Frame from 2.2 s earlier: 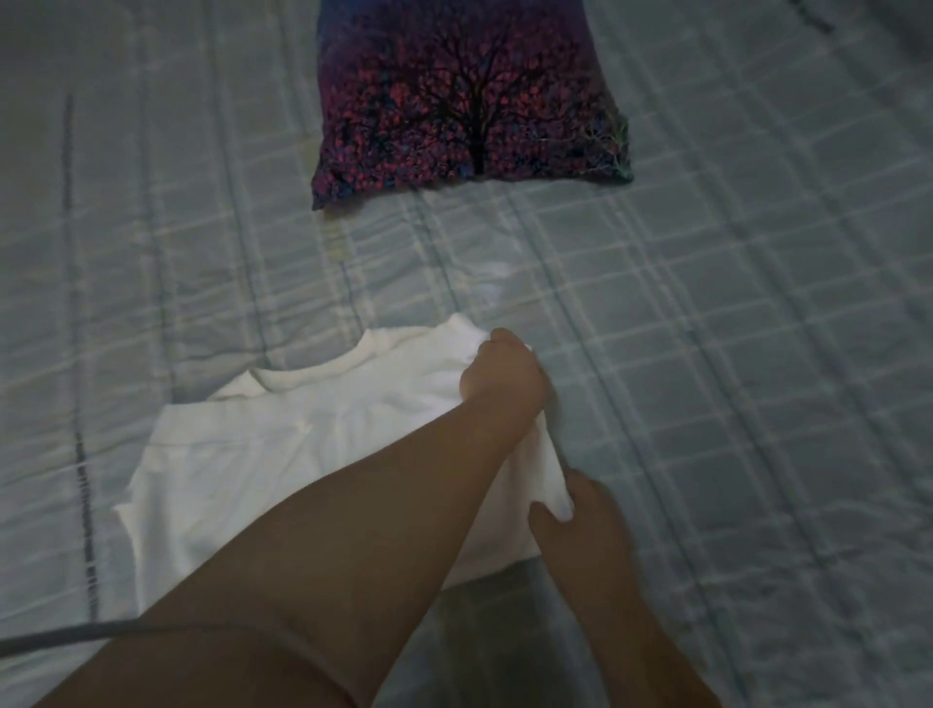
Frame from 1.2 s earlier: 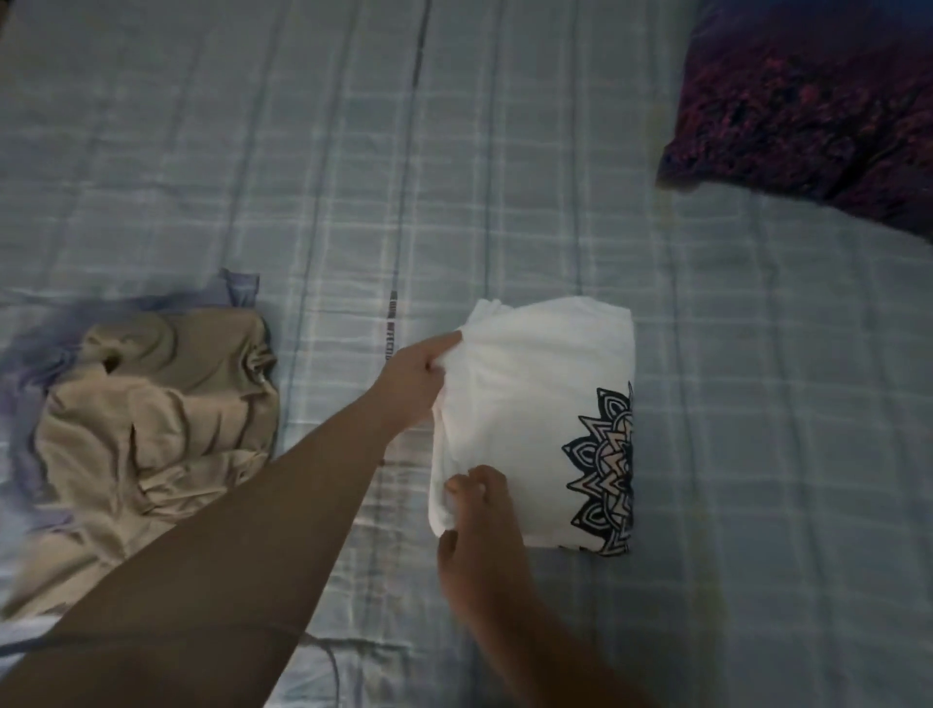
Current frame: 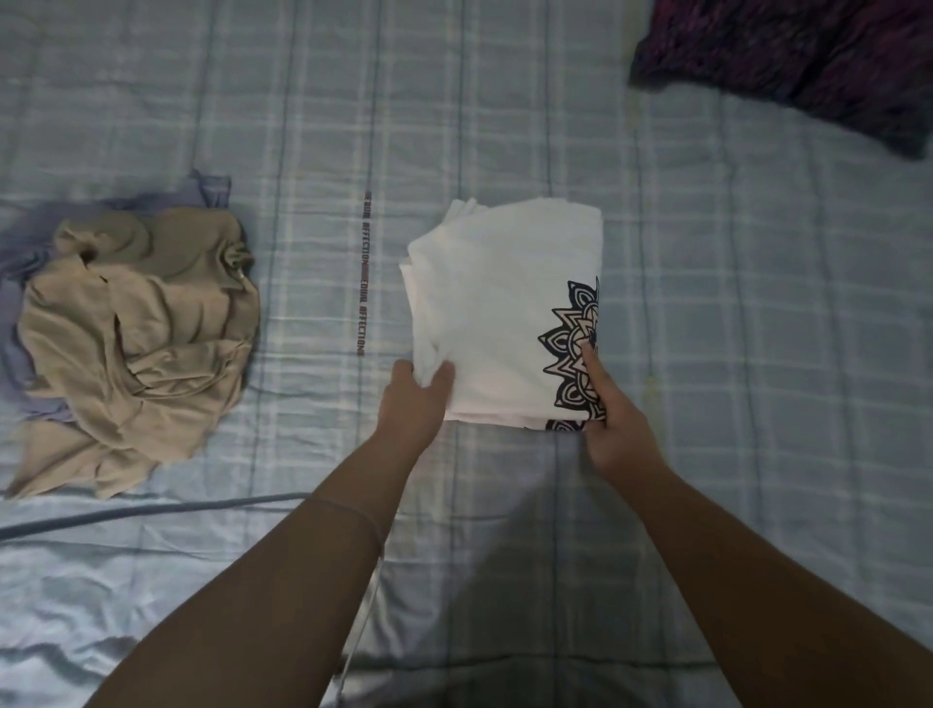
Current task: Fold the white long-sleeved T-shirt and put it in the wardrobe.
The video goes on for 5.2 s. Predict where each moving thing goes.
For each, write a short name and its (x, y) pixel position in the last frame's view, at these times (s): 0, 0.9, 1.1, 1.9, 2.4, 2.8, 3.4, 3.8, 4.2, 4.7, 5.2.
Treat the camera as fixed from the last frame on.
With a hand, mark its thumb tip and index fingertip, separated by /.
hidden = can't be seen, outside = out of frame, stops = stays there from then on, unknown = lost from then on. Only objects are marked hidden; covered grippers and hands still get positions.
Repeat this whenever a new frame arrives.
white T-shirt with black mandala print: (507, 317) (527, 375) (519, 374) (520, 383) (514, 379) (516, 379) (517, 374) (531, 412) (538, 368) (519, 371) (516, 367)
left hand: (453, 358)/(432, 370) (521, 407)/(510, 356) (514, 409)/(496, 355) (506, 328)/(498, 284) (461, 320)/(439, 273) (451, 328)/(447, 281) (452, 476)/(497, 404) (448, 442)/(483, 418) (483, 336)/(457, 335) (432, 345)/(421, 360) (429, 335)/(425, 354)
right hand: (598, 423)/(582, 347) (554, 396)/(560, 348) (545, 408)/(560, 359) (543, 327)/(556, 282) (594, 311)/(608, 288) (617, 330)/(610, 293) (586, 487)/(556, 406) (618, 449)/(582, 413) (633, 294)/(592, 328) (601, 344)/(603, 351) (606, 335)/(608, 352)

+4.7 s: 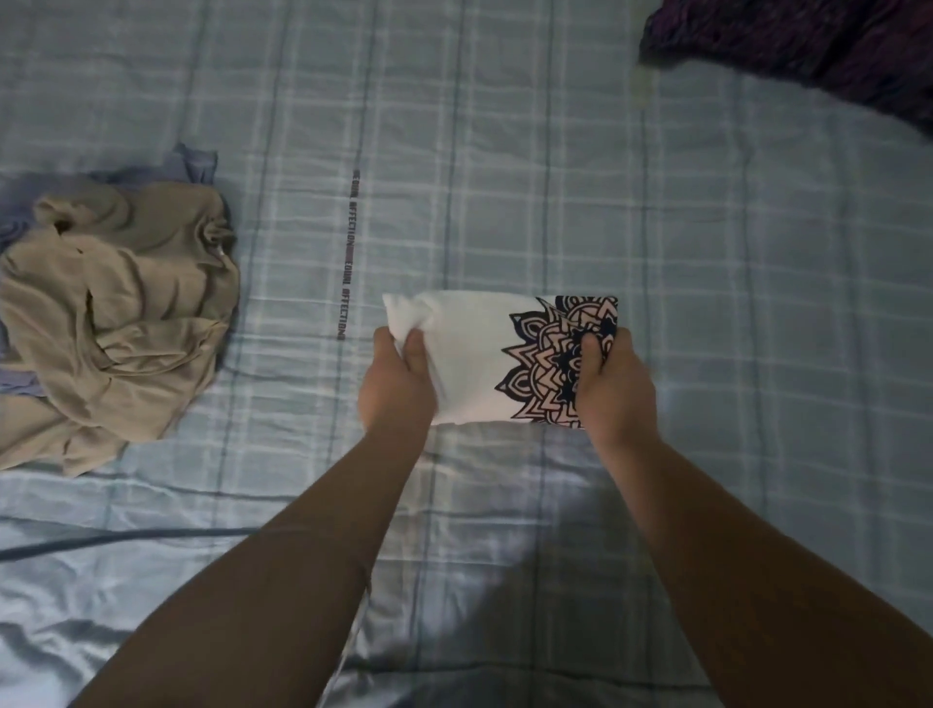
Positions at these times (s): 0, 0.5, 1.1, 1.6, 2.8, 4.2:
white T-shirt with black mandala print: (504, 361) (502, 357) (507, 355) (481, 407) hidden hidden
left hand: (410, 330)/(401, 346) (410, 320)/(407, 340) (435, 315)/(402, 348) (334, 364)/(358, 385) unknown
right hand: (593, 334)/(596, 343) (600, 325)/(603, 345) (598, 329)/(604, 363) (606, 362)/(597, 368) unknown

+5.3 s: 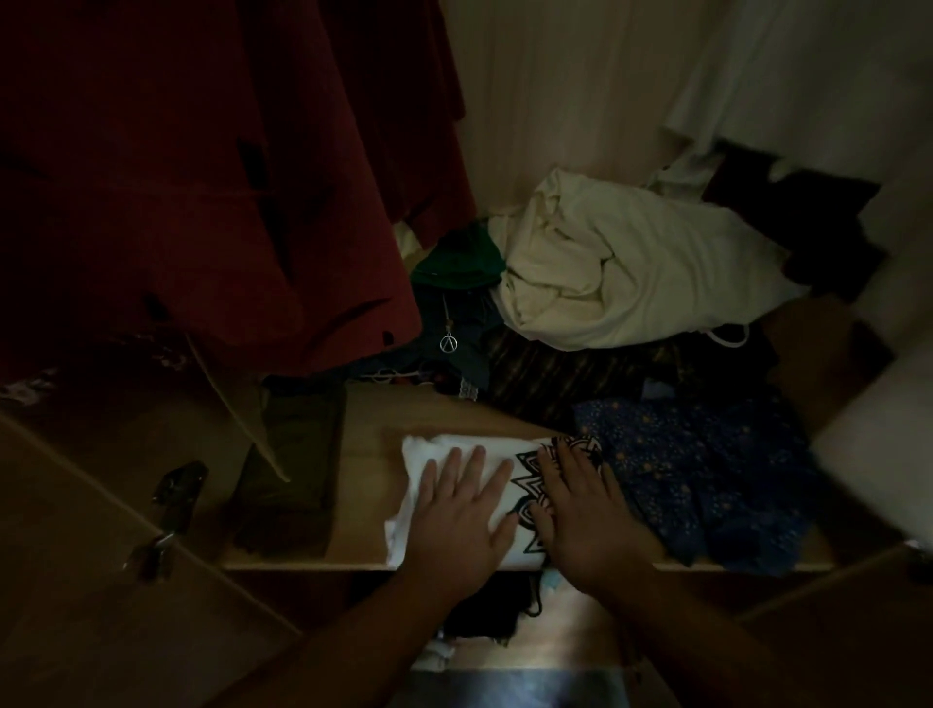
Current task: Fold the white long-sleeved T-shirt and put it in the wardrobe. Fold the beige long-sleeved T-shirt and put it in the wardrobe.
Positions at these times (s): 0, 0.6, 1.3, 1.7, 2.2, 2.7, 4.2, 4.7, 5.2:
left hand: (509, 516)/(501, 466) (526, 503)/(516, 446) unknown
right hand: (538, 497)/(550, 461) (569, 508)/(574, 459) unknown

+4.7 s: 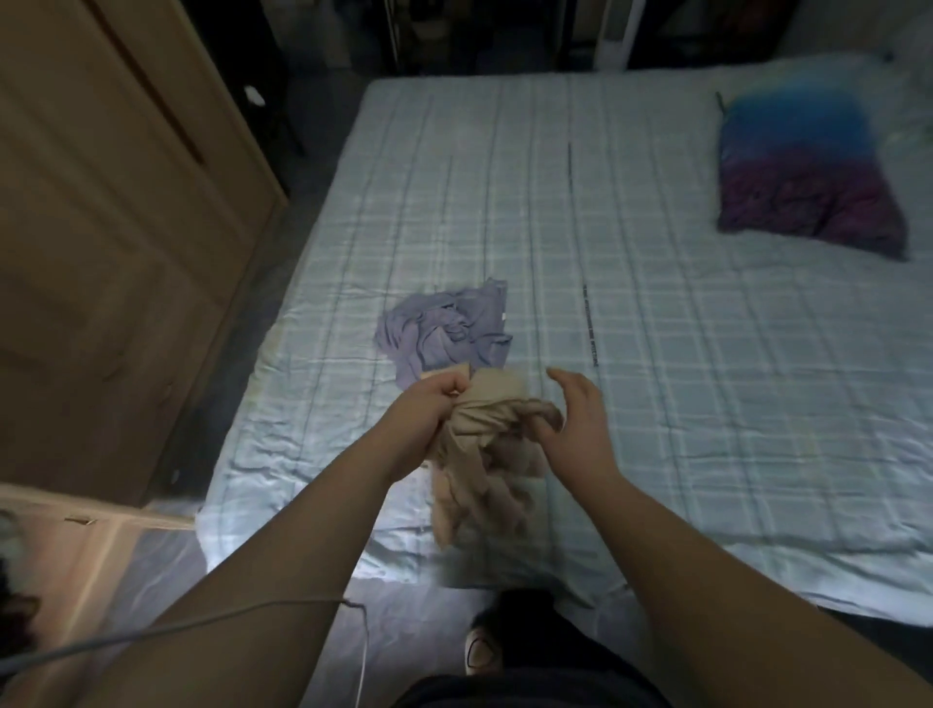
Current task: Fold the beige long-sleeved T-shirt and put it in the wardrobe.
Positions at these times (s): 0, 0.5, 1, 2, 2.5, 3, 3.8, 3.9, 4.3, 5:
beige long-sleeved T-shirt: (484, 445) (413, 447) (536, 303) (706, 327) (798, 373) (886, 453) (894, 425) (925, 397) outside outside
left hand: (456, 416)/(473, 409) (443, 392)/(456, 337) (586, 27)/(610, 44) (743, 118)/(714, 134) outside outside outside outside unknown
right hand: (531, 418)/(537, 386) (588, 292)/(566, 282) (832, 101)/(816, 105) (862, 255)/(876, 254) outside outside outside outside unknown

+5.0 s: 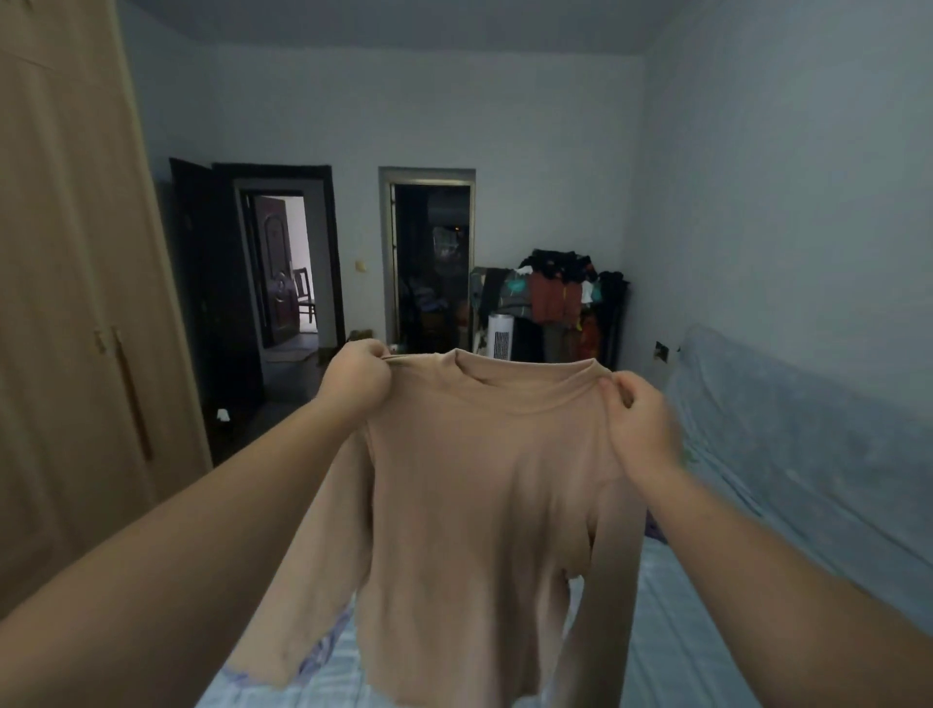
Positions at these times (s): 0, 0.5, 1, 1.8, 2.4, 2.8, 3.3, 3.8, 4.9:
beige long-sleeved T-shirt: (474, 533) (514, 598) (538, 637) (594, 656) (564, 672) (554, 679) (550, 661) (560, 700) (560, 657)
left hand: (370, 370)/(391, 376) (394, 390)/(391, 413) (385, 458)/(374, 482) (493, 507)/(484, 523) (492, 549)/(484, 560) (486, 567)/(476, 572) (514, 591)/(506, 573) (516, 591)/(507, 572) outside
right hand: (608, 378)/(599, 394) (663, 414)/(647, 413) (686, 470)/(708, 496) (647, 515)/(669, 533) (591, 555)/(606, 566) (583, 570)/(596, 573) (560, 588)/(561, 571) (558, 592)/(561, 573) outside

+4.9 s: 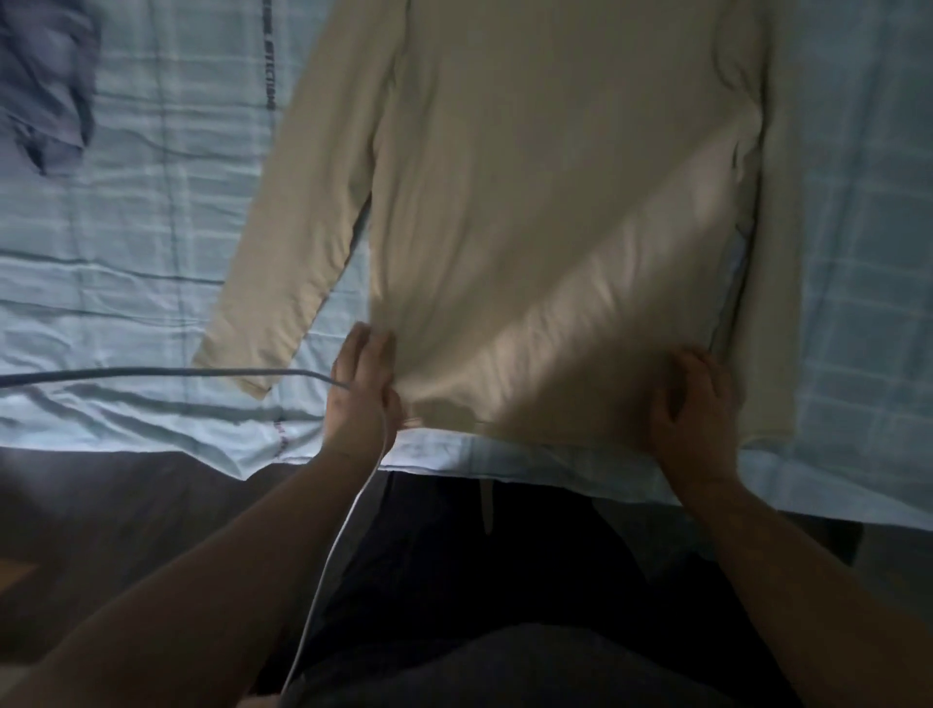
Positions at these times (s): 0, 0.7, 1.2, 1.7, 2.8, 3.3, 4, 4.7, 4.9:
beige long-sleeved T-shirt: (561, 190) (553, 207) (528, 198) (461, 198) (399, 179) (419, 181) (342, 158) (527, 204) (546, 209)
left hand: (385, 388)/(391, 334) (374, 411)/(360, 403) (241, 338)/(223, 311) (212, 331)/(197, 345) (84, 276)/(98, 283) (75, 263)/(80, 268) (19, 167)/(79, 176) (332, 112)/(316, 56) (461, 96)/(457, 46)
right hand: (663, 387)/(677, 356) (689, 430)/(699, 414) (428, 295)/(421, 265) (272, 285)/(251, 242) (235, 179)/(208, 143) (241, 86)/(226, 85) (84, 158)/(69, 179) outside/(424, 27) outside/(597, 10)

